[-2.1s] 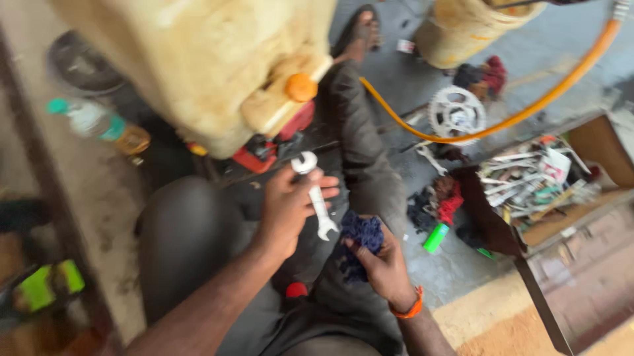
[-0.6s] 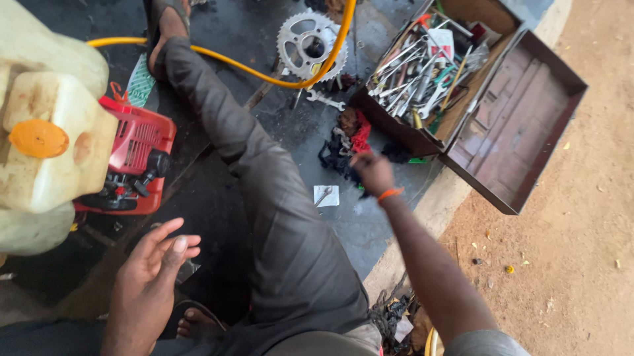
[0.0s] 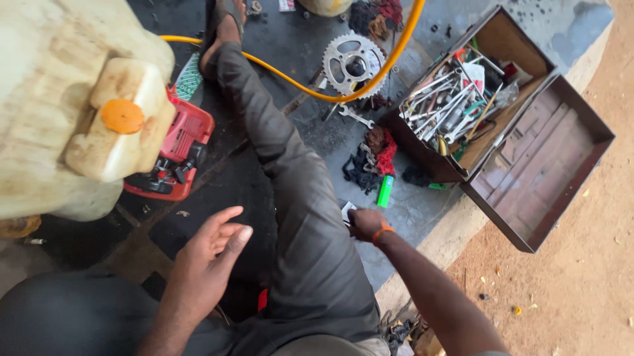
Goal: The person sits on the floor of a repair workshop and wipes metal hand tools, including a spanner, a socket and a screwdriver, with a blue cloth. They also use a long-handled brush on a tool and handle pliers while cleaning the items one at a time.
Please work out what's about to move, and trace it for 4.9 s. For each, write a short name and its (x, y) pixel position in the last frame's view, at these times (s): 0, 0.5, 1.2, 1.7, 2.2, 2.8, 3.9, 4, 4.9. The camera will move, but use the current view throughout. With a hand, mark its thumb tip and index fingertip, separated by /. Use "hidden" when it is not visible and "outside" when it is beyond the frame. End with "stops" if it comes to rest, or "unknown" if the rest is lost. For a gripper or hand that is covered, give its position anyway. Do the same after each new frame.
dark blue cloth: (353, 223) (340, 256) (277, 188) (274, 210) (269, 231) hidden (224, 234) (247, 228) (390, 143)
small thin spanner: (337, 210) (325, 211) (284, 197) (250, 186) (200, 192) hidden (186, 212) (205, 196) hidden
left hand: (244, 231)/(238, 211) (292, 229)/(287, 211) (274, 223)/(275, 219) (243, 207)/(251, 201) (242, 209)/(248, 213) (83, 200)/(105, 192) (49, 220)/(65, 214) (64, 213)/(90, 207) (121, 208)/(144, 205)
right hand: (348, 226)/(352, 219) (330, 240)/(332, 234) (270, 188)/(264, 192) (293, 192)/(270, 190) (267, 231)/(262, 228) (215, 197)/(213, 192) (200, 225)/(206, 222) (225, 212)/(232, 215) (392, 128)/(394, 126)

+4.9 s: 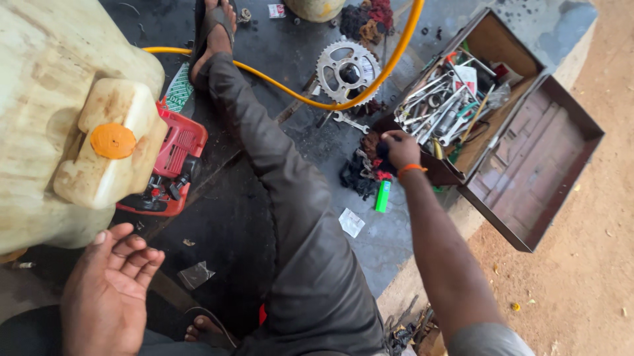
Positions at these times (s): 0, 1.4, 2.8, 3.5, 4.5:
dark blue cloth: (383, 150) (346, 177) (294, 215) (250, 213) (244, 287)
silver double open-ended spanner: (351, 122) (338, 168) (263, 217) (254, 239) (209, 257)
left hand: (100, 238)/(125, 232) (202, 231)/(221, 225) (255, 250)/(262, 264) (247, 266)/(250, 279) (194, 237)/(226, 238)
right hand: (385, 134)/(388, 133) (340, 177)/(342, 169) (299, 176)/(286, 174) (253, 208)/(237, 200) (245, 295)/(232, 276)

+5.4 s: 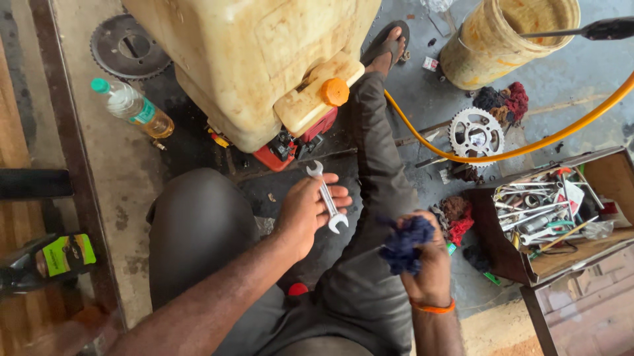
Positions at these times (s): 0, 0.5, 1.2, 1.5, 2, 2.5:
dark blue cloth: (405, 244) (393, 210) (398, 236) (347, 232) (365, 253) (392, 266)
silver double open-ended spanner: (327, 197) (370, 231) (339, 217) (333, 208) (343, 217) (340, 220)
left hand: (322, 179)/(336, 181) (366, 237)/(364, 247) (344, 196)/(361, 205) (334, 186)/(350, 193) (340, 189)/(356, 197) (342, 199)/(352, 205)
right hand: (412, 237)/(413, 208) (411, 193)/(392, 211) (426, 210)/(405, 212) (339, 235)/(347, 223) (372, 233)/(359, 232) (386, 242)/(382, 241)

